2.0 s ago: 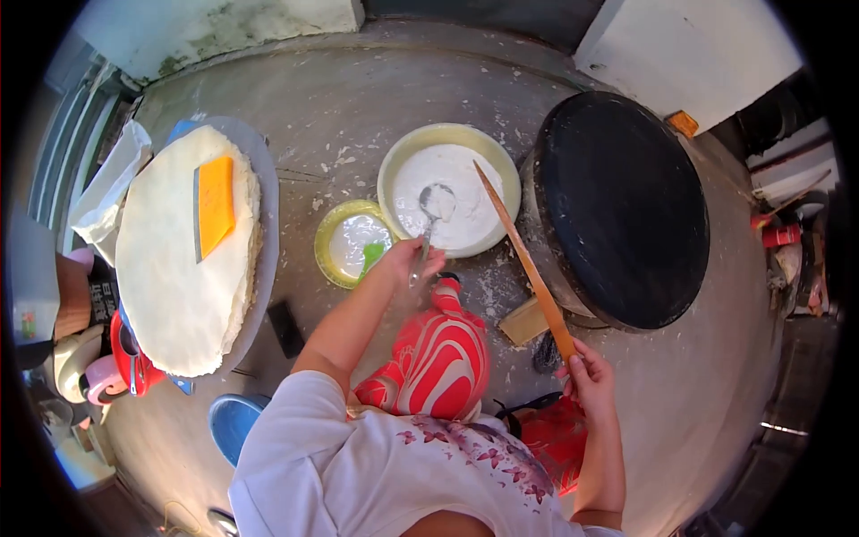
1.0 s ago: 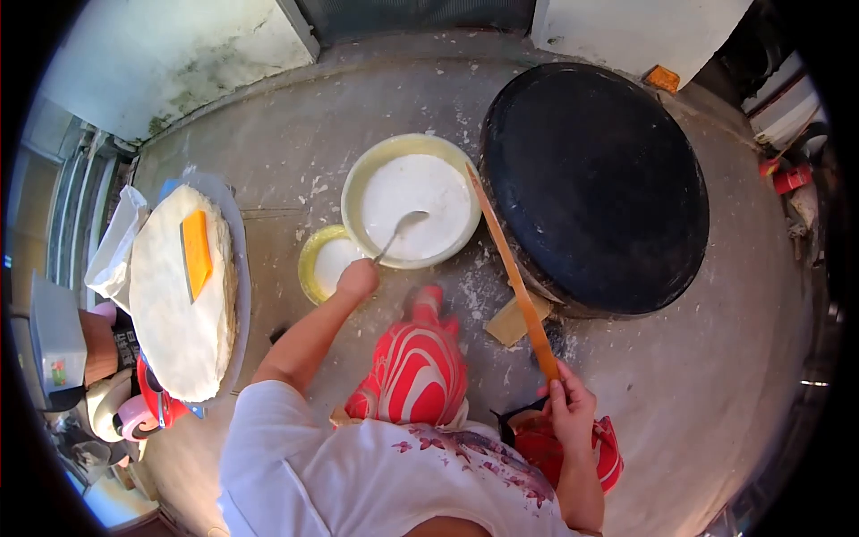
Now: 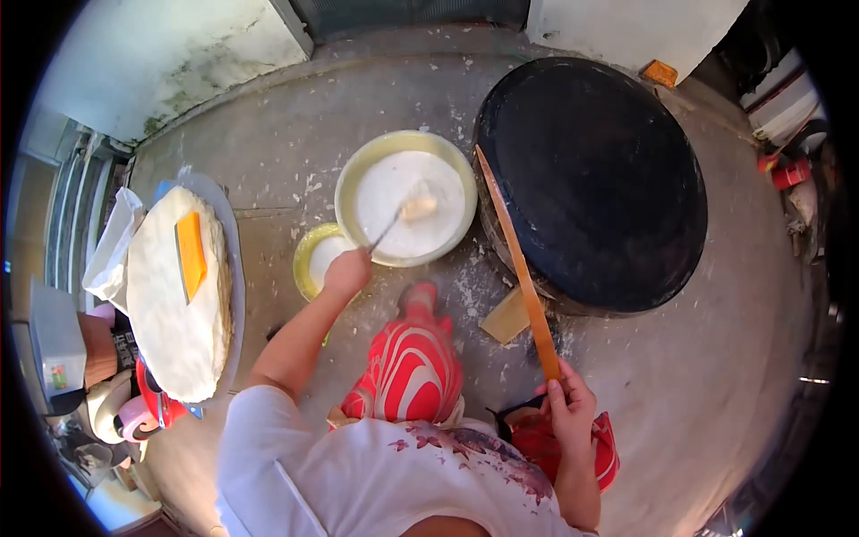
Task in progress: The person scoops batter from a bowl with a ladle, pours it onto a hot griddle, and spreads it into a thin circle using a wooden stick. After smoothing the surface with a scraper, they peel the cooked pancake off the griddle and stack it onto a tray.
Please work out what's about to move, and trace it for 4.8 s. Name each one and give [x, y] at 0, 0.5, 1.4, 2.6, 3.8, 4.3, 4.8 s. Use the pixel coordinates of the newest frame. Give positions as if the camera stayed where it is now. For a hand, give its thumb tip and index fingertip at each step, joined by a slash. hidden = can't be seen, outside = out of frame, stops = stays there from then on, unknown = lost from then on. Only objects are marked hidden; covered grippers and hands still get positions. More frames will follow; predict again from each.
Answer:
metal ladle: [391, 226] [363, 229] [346, 215] [503, 129] [528, 49] [426, 176] [393, 233]
long flat wooden spreading stick: [521, 266] [512, 272] [519, 254] [575, 172] [568, 163] [554, 146] [583, 141]
left hand: [367, 256]/[368, 258] [356, 264]/[354, 266] [320, 259]/[340, 268] [500, 167]/[508, 162] [512, 73]/[544, 72] [402, 216]/[427, 209] [381, 262]/[398, 255]
right hand: [551, 385]/[555, 360] [546, 383]/[550, 358] [557, 376]/[548, 363] [607, 265]/[612, 228] [597, 224]/[591, 191] [577, 210]/[578, 184] [599, 200]/[602, 173]

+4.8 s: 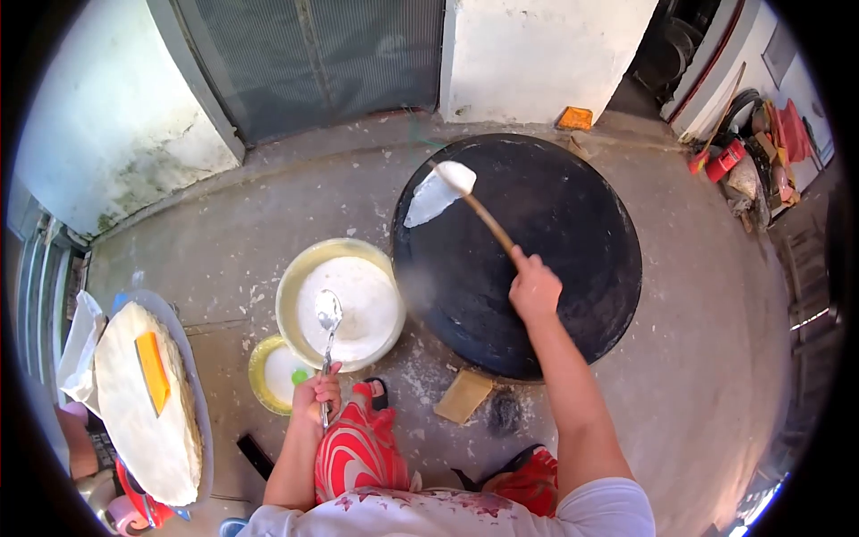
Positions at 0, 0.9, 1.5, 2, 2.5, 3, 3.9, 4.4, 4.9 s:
metal ladle: [329, 346] [332, 350] [332, 351] [333, 351] [332, 351] [332, 350] [305, 348] [342, 361] [344, 364]
long flat wooden spreading stick: [493, 227] [482, 223] [518, 227] [550, 200] [567, 225] [551, 235] [628, 259] [609, 250] [621, 263]
left hand: [323, 374]/[337, 366] [324, 369]/[341, 365] [326, 369]/[341, 365] [324, 371]/[338, 365] [324, 369]/[339, 365] [325, 370]/[339, 366] [296, 369]/[311, 362] [332, 387]/[351, 377] [336, 386]/[355, 381]
right hand: [517, 279]/[516, 253] [517, 266]/[518, 242] [524, 266]/[530, 240] [551, 245]/[559, 225] [559, 268]/[576, 245] [559, 283]/[574, 254] [628, 296]/[631, 279] [622, 277]/[616, 266] [621, 299]/[621, 291]

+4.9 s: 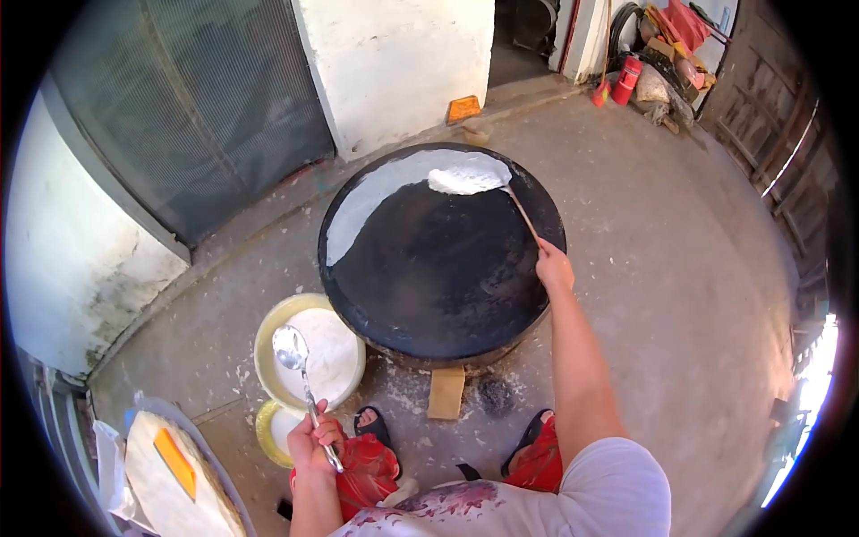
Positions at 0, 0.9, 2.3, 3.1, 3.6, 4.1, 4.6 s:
metal ladle: [307, 391] [305, 395] hidden [288, 415] [280, 418] stops
long flat wooden spreading stick: [525, 217] [450, 238] [406, 288] [412, 328] [360, 350] [355, 362] [380, 349]
right hand: [538, 249]/[537, 242] [474, 255]/[470, 248] [440, 302]/[434, 293] [424, 386]/[429, 365] [358, 386]/[364, 351] [362, 399]/[369, 361] [383, 392]/[389, 357]

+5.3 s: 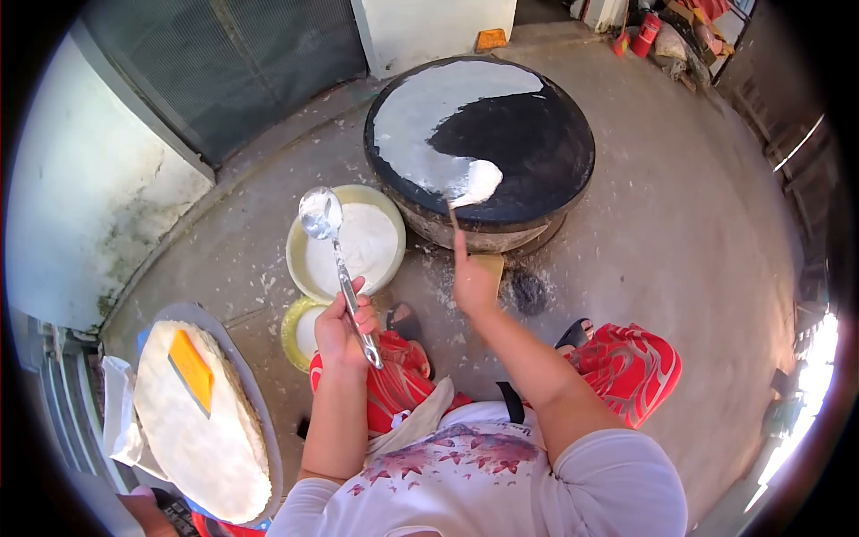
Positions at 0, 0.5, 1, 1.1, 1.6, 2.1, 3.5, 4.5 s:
metal ladle: [341, 268] [350, 269] [354, 264] [356, 262] [370, 254] [388, 238] [404, 210] hidden
long flat wooden spreading stick: [455, 226] [525, 206] [553, 200] [526, 222] [544, 220] [593, 186] [573, 100] [557, 123]
left hand: [339, 293]/[359, 281] [346, 291]/[366, 279] [351, 285]/[369, 275] [353, 283]/[371, 273] [367, 273]/[384, 262] [384, 256]/[400, 246] [400, 229]/[415, 221] unknown
right hand: [471, 273]/[469, 234] [528, 258]/[531, 223] [560, 247]/[559, 221] [553, 253]/[548, 229] [576, 252]/[568, 230] [613, 219]/[605, 197] [596, 123]/[582, 106] [571, 146]/[565, 141]

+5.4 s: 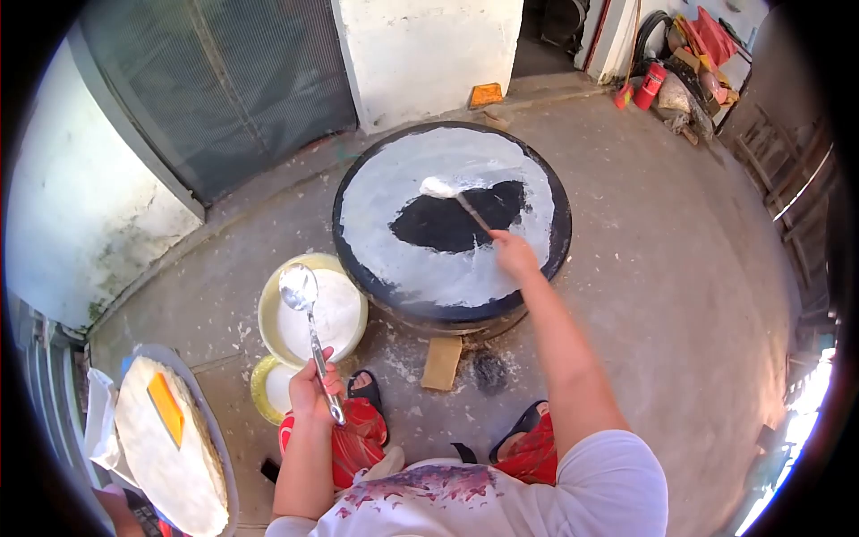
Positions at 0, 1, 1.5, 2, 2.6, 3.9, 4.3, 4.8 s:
long flat wooden spreading stick: [482, 223] [473, 250] [468, 254] [476, 257] [526, 238] [508, 256] [485, 268] [507, 288]
right hand: [508, 237]/[504, 231] [501, 263]/[495, 255] [479, 294]/[473, 272] [493, 292]/[493, 271] [530, 279]/[533, 261] [533, 277]/[528, 269] [512, 289]/[507, 280] [524, 305]/[517, 291]

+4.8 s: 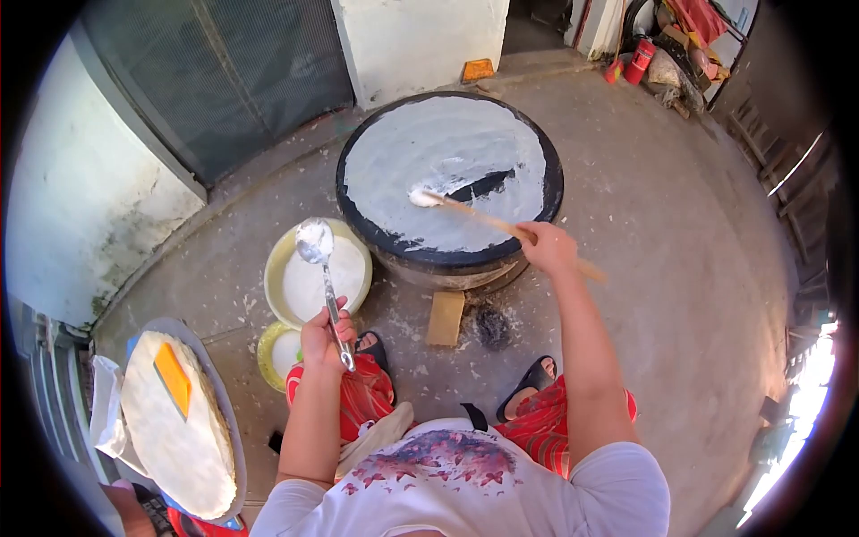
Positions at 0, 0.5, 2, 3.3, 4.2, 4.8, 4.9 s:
metal ladle: [335, 286] [328, 293] [366, 283] [418, 262] [309, 325] [295, 325] [295, 325]
long flat wooden spreading stick: [505, 227] [496, 230] [515, 240] [450, 248] [428, 305] [536, 244] [537, 240]
right hand: [522, 242]/[514, 230] [504, 269]/[503, 243] [539, 262]/[535, 251] [474, 290]/[472, 273] [465, 352]/[461, 324] [535, 278]/[547, 248] [536, 271]/[547, 243]

